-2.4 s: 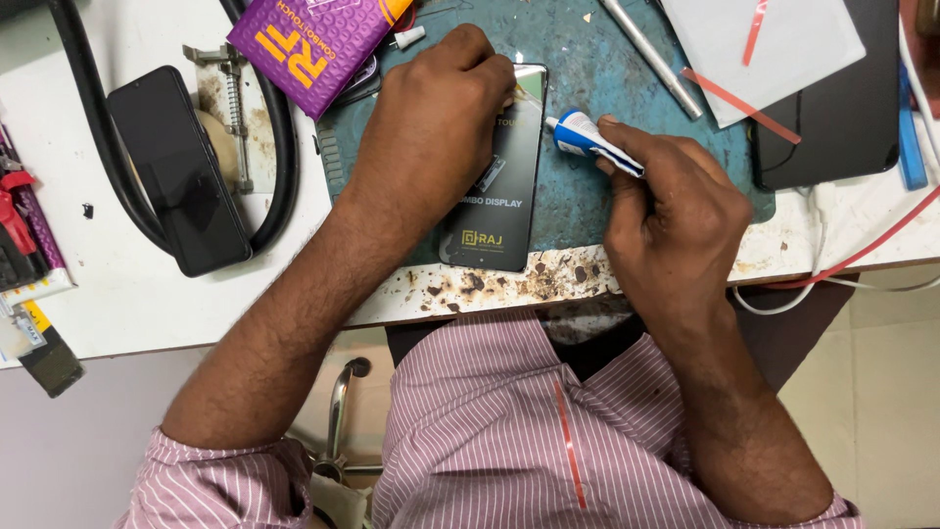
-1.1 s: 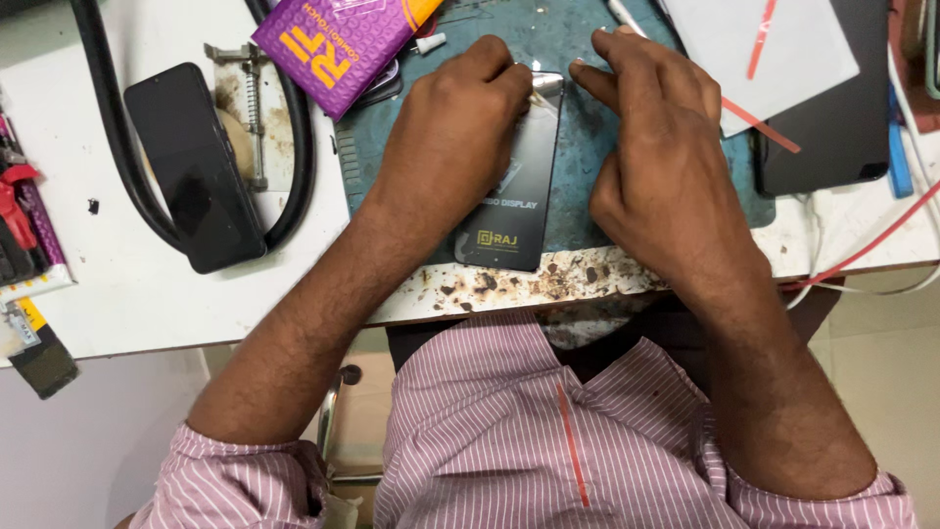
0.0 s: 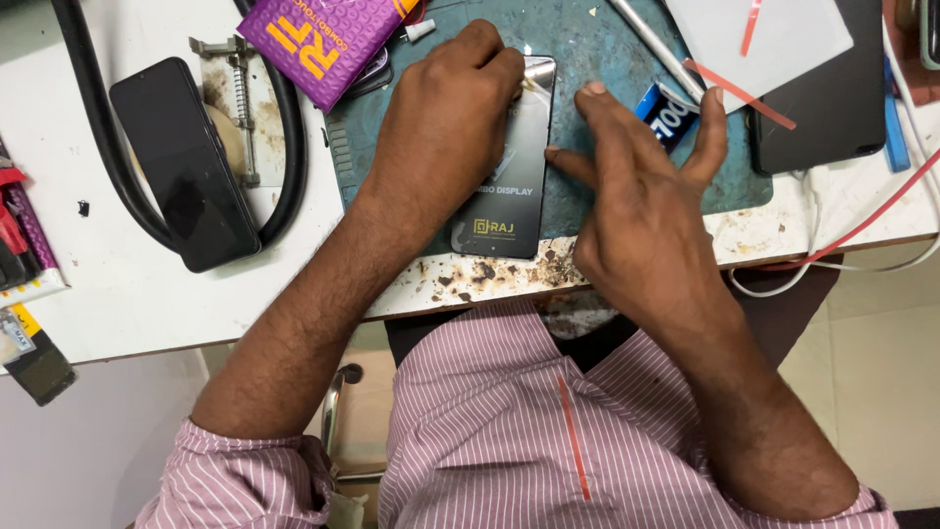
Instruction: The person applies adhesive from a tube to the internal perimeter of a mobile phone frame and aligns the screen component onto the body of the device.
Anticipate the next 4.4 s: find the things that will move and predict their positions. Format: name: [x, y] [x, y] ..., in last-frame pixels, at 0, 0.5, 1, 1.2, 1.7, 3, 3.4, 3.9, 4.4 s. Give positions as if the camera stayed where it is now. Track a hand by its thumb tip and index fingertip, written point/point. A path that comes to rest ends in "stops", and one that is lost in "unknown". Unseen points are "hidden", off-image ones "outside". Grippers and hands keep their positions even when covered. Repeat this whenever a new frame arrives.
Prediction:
blue and white glue tube: [665, 116] [665, 116] [661, 155] [642, 174] [641, 197] [636, 119] [635, 119] [643, 118] [695, 93]
phone with RF printed screen film: [505, 157] [510, 148] [510, 143] [512, 141] [513, 141] [509, 135] [508, 135] [509, 135] hidden
left hand: [501, 85]/[508, 74] [519, 83]/[513, 72] [513, 87]/[503, 70] [509, 83]/[502, 65] [518, 93]/[505, 52] [531, 159]/[533, 111] stops
right hand: [616, 190]/[599, 95] [672, 131]/[698, 49] [636, 164]/[672, 78] [626, 183]/[648, 113] [608, 226]/[639, 158] [628, 126]/[645, 113] [626, 126]/[643, 115] [633, 123]/[660, 94] [663, 141]/[710, 64]

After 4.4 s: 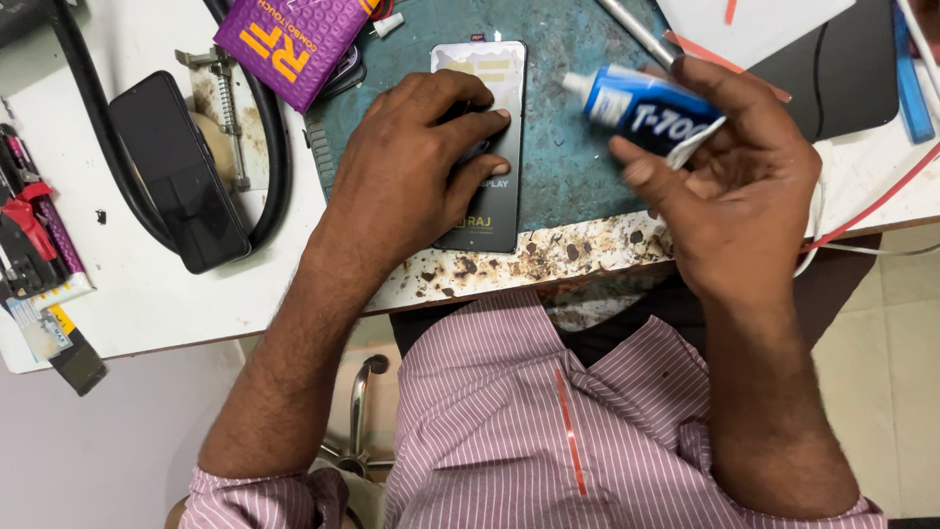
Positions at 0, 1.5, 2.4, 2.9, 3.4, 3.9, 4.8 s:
blue and white glue tube: [648, 107] [577, 154] [571, 178] [571, 191] [566, 203] [559, 219] [565, 240]
right hand: [630, 152]/[679, 64] [583, 164]/[588, 132] [596, 195]/[582, 156] [591, 204]/[579, 170] [596, 221]/[579, 182] [591, 232]/[572, 196] [546, 205]/[537, 108]

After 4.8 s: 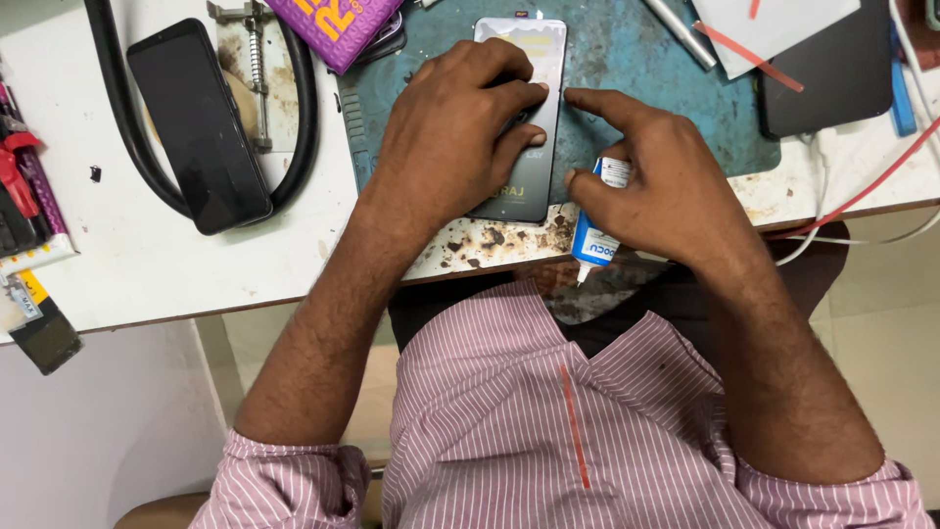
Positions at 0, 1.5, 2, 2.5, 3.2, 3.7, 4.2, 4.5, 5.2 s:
blue and white glue tube: [601, 217] [600, 318] [674, 223] [713, 159] [704, 115] [641, 158] [629, 155] stops
phone with RF printed screen film: [513, 121] [504, 120] [504, 120] [487, 126] [490, 109] [488, 99] stops
left hand: [539, 137]/[537, 91] [543, 135]/[538, 93] [517, 152]/[527, 89] [520, 224]/[510, 148] [536, 203]/[527, 133] [550, 192]/[548, 164] stops
right hand: [583, 183]/[575, 91] [580, 293]/[556, 220] [723, 164]/[667, 174] [836, 129]/[704, 143] [725, 141]/[701, 100] [645, 162]/[658, 141] [635, 160]/[649, 141] stops

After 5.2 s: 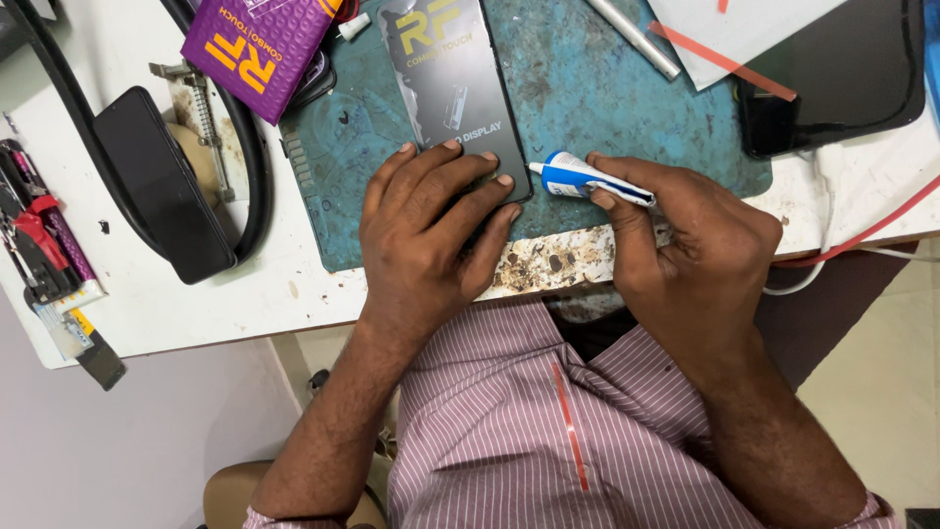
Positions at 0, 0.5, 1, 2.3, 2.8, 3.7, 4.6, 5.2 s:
blue and white glue tube: [590, 181] [589, 189] [589, 199] [657, 174] [598, 267] [602, 290] [589, 270] [651, 182]
phone with RF printed screen film: [454, 103] [451, 100] [450, 96] [461, 115] [493, 97] [476, 99] [467, 96] [464, 99]
right hand: [605, 185]/[610, 161] [607, 195]/[605, 169] [609, 204]/[605, 176] [676, 179]/[669, 154] [555, 259]/[556, 152] [563, 272]/[550, 194] [556, 256]/[544, 169] [706, 162]/[688, 102]

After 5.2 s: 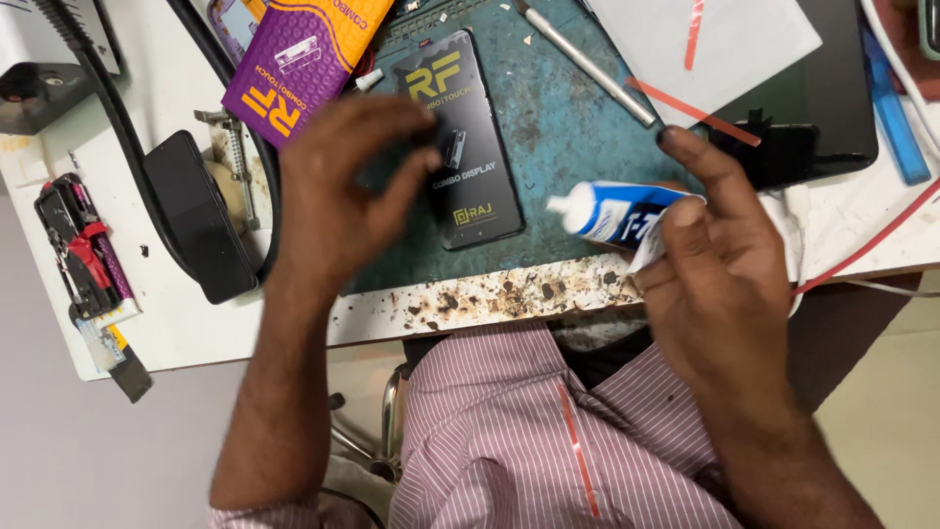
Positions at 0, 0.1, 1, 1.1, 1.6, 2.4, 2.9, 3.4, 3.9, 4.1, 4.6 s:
blue and white glue tube: [629, 217] [617, 224] [647, 198] [644, 182] [683, 142] [648, 93] [658, 93] [653, 90] [651, 96] [647, 106] [648, 118]
phone with RF printed screen film: [460, 141] [460, 141] [472, 147] [474, 172] [475, 187] [474, 149] stops
left hand: [436, 163]/[427, 120] [418, 121]/[404, 59] [405, 89]/[382, 13] [392, 138]/[362, 59] [455, 214]/[451, 172] [525, 189]/[537, 143] [530, 188]/[539, 144] [532, 186]/[538, 143] [530, 187]/[541, 144] [532, 183]/[541, 139] [535, 180]/[545, 135]
right hand: [676, 201]/[661, 147] [674, 217]/[659, 161] [706, 202]/[695, 146] [703, 185]/[692, 128] [669, 154]/[701, 120] [647, 88]/[663, 66] [663, 81]/[674, 64] [664, 79]/[671, 63] [656, 87]/[668, 72] [655, 102]/[671, 81] [655, 116]/[668, 93]

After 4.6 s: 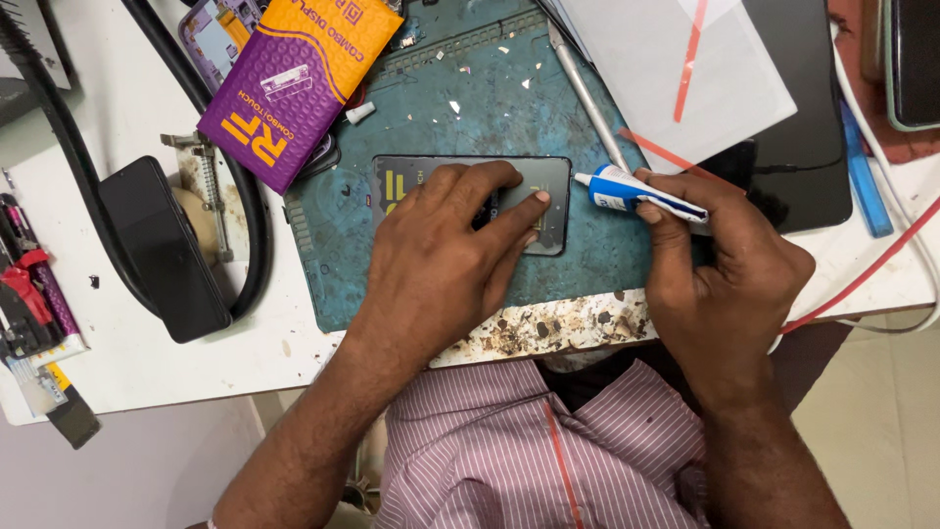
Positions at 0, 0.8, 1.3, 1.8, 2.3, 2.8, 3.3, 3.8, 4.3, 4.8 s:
blue and white glue tube: [642, 195] [637, 211] [661, 258] [649, 244] [639, 286] [634, 325] [637, 308] [689, 261] [705, 240] [668, 252]
phone with RF printed screen film: [470, 206] [469, 199] [468, 198] [472, 197] [469, 196] [469, 201] [471, 197] [471, 193] [456, 205] [468, 227]
left hand: [528, 242]/[539, 201] [529, 237]/[540, 196] [529, 235]/[540, 196] [530, 235]/[541, 195] [532, 237]/[543, 196] [535, 239]/[545, 197] [540, 229]/[544, 192] [543, 223]/[542, 184] [362, 176]/[359, 146] [418, 206]/[413, 137]
right hand: [648, 193]/[661, 174] [648, 207]/[656, 191] [646, 245]/[632, 168] [623, 239]/[604, 138] [614, 262]/[598, 144] [614, 301]/[597, 205] [635, 299]/[636, 248] [698, 264]/[722, 243] [714, 271]/[746, 225] [660, 290]/[683, 216]

